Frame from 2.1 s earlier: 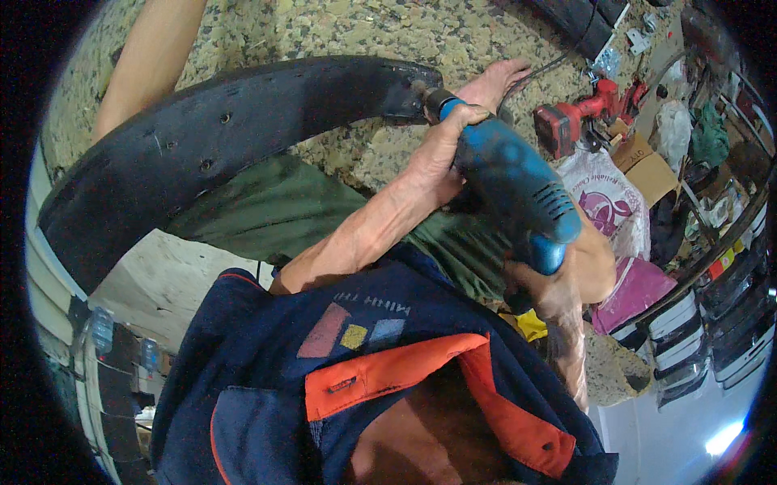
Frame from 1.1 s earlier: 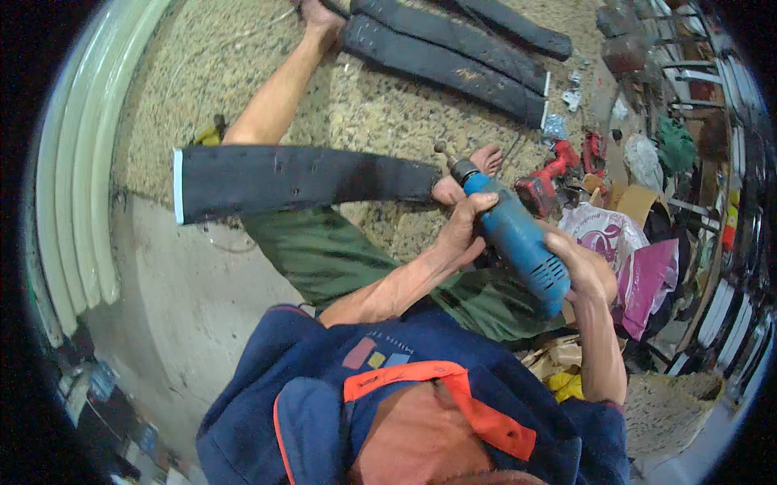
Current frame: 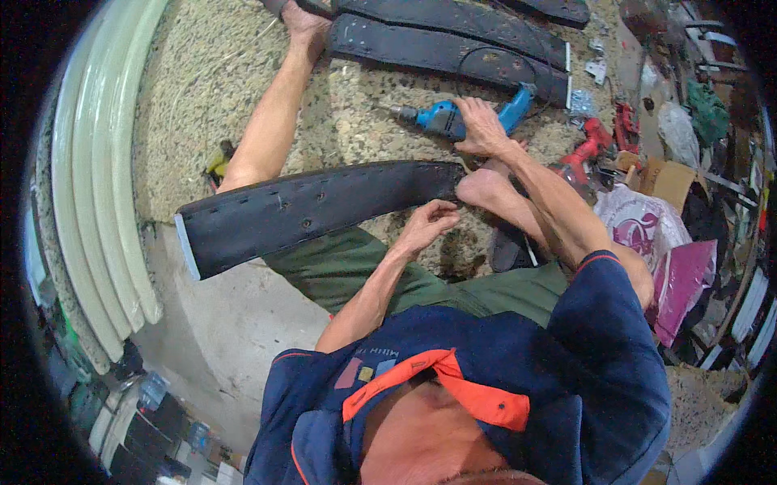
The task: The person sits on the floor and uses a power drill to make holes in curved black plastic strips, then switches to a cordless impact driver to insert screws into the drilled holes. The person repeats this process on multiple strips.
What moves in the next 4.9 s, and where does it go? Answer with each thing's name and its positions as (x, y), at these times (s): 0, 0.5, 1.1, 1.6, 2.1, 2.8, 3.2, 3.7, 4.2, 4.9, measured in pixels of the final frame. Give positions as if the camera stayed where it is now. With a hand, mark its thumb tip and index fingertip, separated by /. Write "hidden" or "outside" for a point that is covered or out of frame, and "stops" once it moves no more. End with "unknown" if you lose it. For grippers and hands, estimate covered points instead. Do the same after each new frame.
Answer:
handful of brass screws: hidden hidden hidden hidden hidden (581, 254) (568, 254) (568, 254) (562, 246) (487, 249)
left hand: (456, 218)/(455, 209) (449, 219)/(449, 211) (504, 210)/(503, 206) (546, 175)/(545, 175) (520, 220)/(519, 221) (554, 232)/(551, 238) (571, 219)/(582, 242) (572, 217)/(582, 245) (568, 219)/(575, 242) (511, 270)/(514, 266)
right hand: (461, 143)/(457, 100) (553, 173)/(551, 155) (574, 272)/(576, 265) (545, 225)/(551, 211) (533, 229)/(537, 221) (588, 249)/(585, 245) (583, 255)/(579, 248) (575, 256)/(575, 250) (583, 251)/(584, 247) (582, 150)/(598, 158)

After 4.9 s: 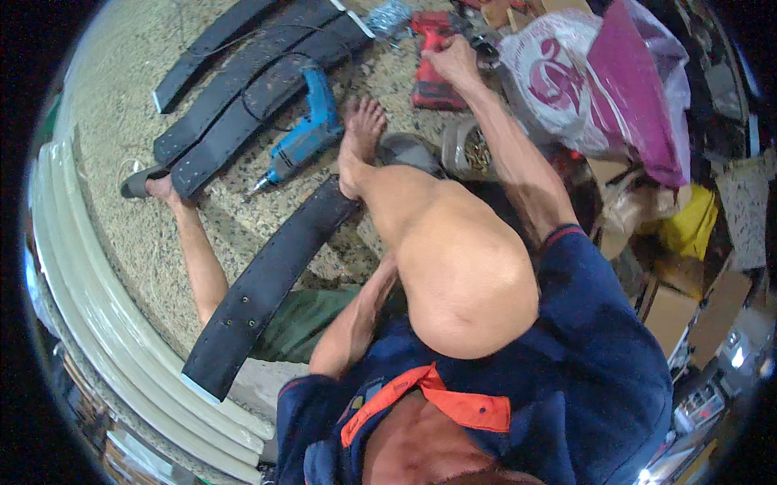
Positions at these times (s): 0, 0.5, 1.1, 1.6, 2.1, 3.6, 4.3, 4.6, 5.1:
red cordless impact driver: (435, 58) (448, 40) (572, 277) (371, 245) (380, 239) (368, 190) (368, 202) (375, 188) (385, 212)
curved black plastic strip: (265, 281) (265, 281) (265, 281) (265, 281) (265, 281) (265, 281) (260, 301) (245, 310) (245, 310)
handful of brass screws: (403, 227) (361, 267) (327, 256) (295, 260) hidden hidden hidden hidden hidden
left hand: (447, 223)/(452, 215) (368, 259)/(369, 253) (315, 244)/(321, 230) (274, 247)/(280, 236) (299, 231)/(305, 227) (348, 198)/(351, 186) (339, 180)/(347, 185) (332, 179)/(338, 185) (303, 203)/(315, 202)
right hand: (423, 54)/(452, 41) (428, 33)/(470, 11) (701, 247)/(623, 90) (369, 261)/(370, 237) (389, 249)/(367, 244) (371, 197)/(354, 183) (370, 209)/(351, 192) (375, 204)/(364, 182) (381, 225)/(381, 213)

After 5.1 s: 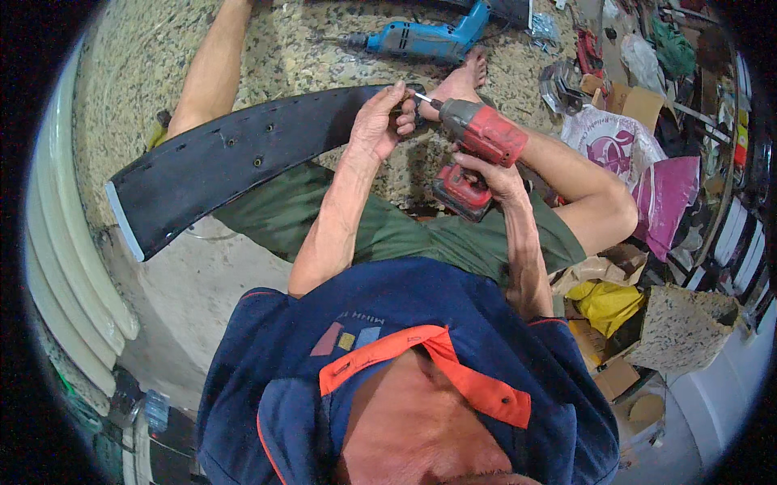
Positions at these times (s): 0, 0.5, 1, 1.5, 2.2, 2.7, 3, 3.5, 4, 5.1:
red cordless impact driver: (478, 149) (473, 153) (467, 148) (469, 132) (462, 123) (466, 129) (486, 147) (474, 155) (470, 156) (468, 146)
left hand: (401, 84)/(409, 93) (399, 82)/(410, 92) (408, 101)/(415, 103) (413, 107)/(418, 103) (413, 97)/(422, 106) (424, 87)/(425, 93) (399, 109)/(404, 114) (391, 102)/(405, 99) (397, 105)/(405, 110) (414, 125)/(424, 123)
right hand: (455, 156)/(457, 147) (450, 164)/(455, 149) (453, 159)/(454, 135) (452, 140)/(453, 128) (445, 133)/(441, 112) (446, 137)/(451, 123) (464, 154)/(466, 146) (452, 170)/(456, 148) (449, 169)/(454, 148) (452, 156)/(453, 141)

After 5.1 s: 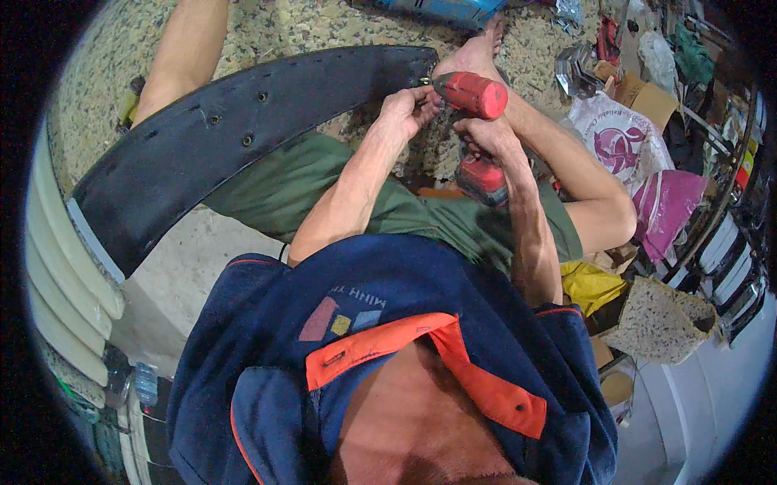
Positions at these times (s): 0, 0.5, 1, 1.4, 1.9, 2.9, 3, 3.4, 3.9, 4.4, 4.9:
red cordless impact driver: (476, 119) (469, 110) (482, 113) (494, 129) (484, 128) (490, 134) (492, 134) (487, 131) (475, 127) (482, 130) (474, 128)
left hand: (418, 90)/(429, 88) (419, 70)/(422, 76) (432, 66)/(437, 73) (403, 61)/(407, 72) (406, 69)/(414, 73) (425, 72)/(434, 71) (426, 69)/(436, 65) (420, 73)/(430, 75) (419, 83)/(433, 76) (416, 74)/(423, 75) (413, 83)/(423, 82)
right hand: (458, 127)/(459, 111) (449, 123)/(453, 96) (461, 122)/(465, 94) (468, 135)/(469, 122) (458, 137)/(459, 120) (468, 143)/(470, 132) (471, 141)/(471, 131) (464, 140)/(465, 128) (456, 140)/(458, 121) (460, 142)/(464, 119) (455, 139)/(460, 113)

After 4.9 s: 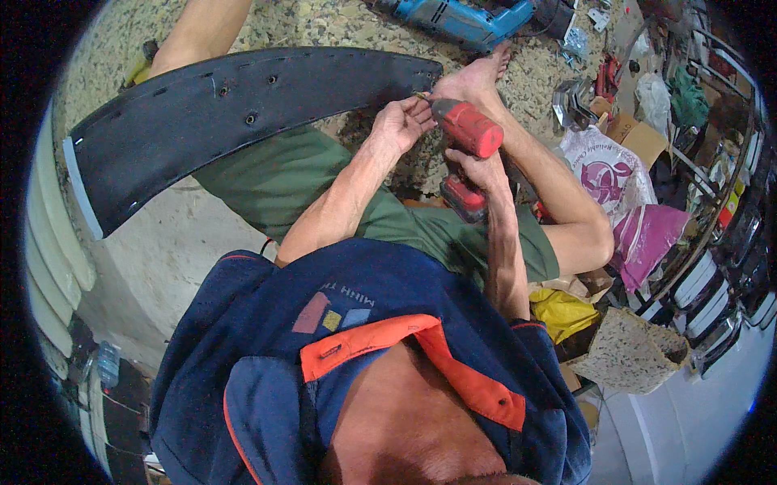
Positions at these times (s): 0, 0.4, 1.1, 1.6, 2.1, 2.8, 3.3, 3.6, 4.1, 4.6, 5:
red cordless impact driver: (469, 145) (465, 135) (462, 121) (507, 150) (705, 226) (564, 113) (616, 94) stops
curved black plastic strip: (248, 99) (248, 99) (248, 99) (248, 99) (278, 88) (305, 81) (369, 23) hidden hidden outside outside
left hand: (415, 95)/(425, 96) (408, 101)/(416, 98) (405, 93)/(416, 96) (431, 76)/(439, 80) (342, 112)/(358, 55) (319, 120)/(360, 59) (324, 86)/(386, 9) outside unknown
right hand: (448, 154)/(456, 130) (445, 149)/(451, 124) (444, 136)/(436, 118) (457, 142)/(458, 119) (631, 128)/(633, 111) (531, 118)/(536, 105) outside outside (599, 24)/(593, 6) (558, 23)/outside (560, 18)/(588, 8)

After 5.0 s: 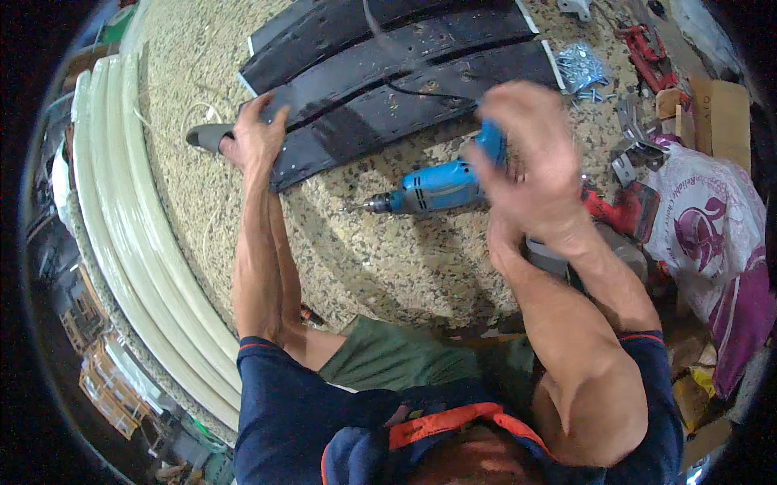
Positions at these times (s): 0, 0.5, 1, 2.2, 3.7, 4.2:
blue corded power drill: (444, 188) (446, 182) (587, 214) outside outside (573, 484)
curved black plastic strip: (407, 107) (397, 114) (396, 139) (402, 237) (310, 364) (330, 359)
left hand: (286, 109)/(272, 97) (277, 139)/(266, 145) (348, 131)/(331, 118) (476, 203)/(424, 137) (361, 319)/(328, 292) (360, 322)/(337, 307)
right hand: (483, 149)/(487, 107) (441, 200)/(405, 171) (592, 274)/(565, 149) unknown

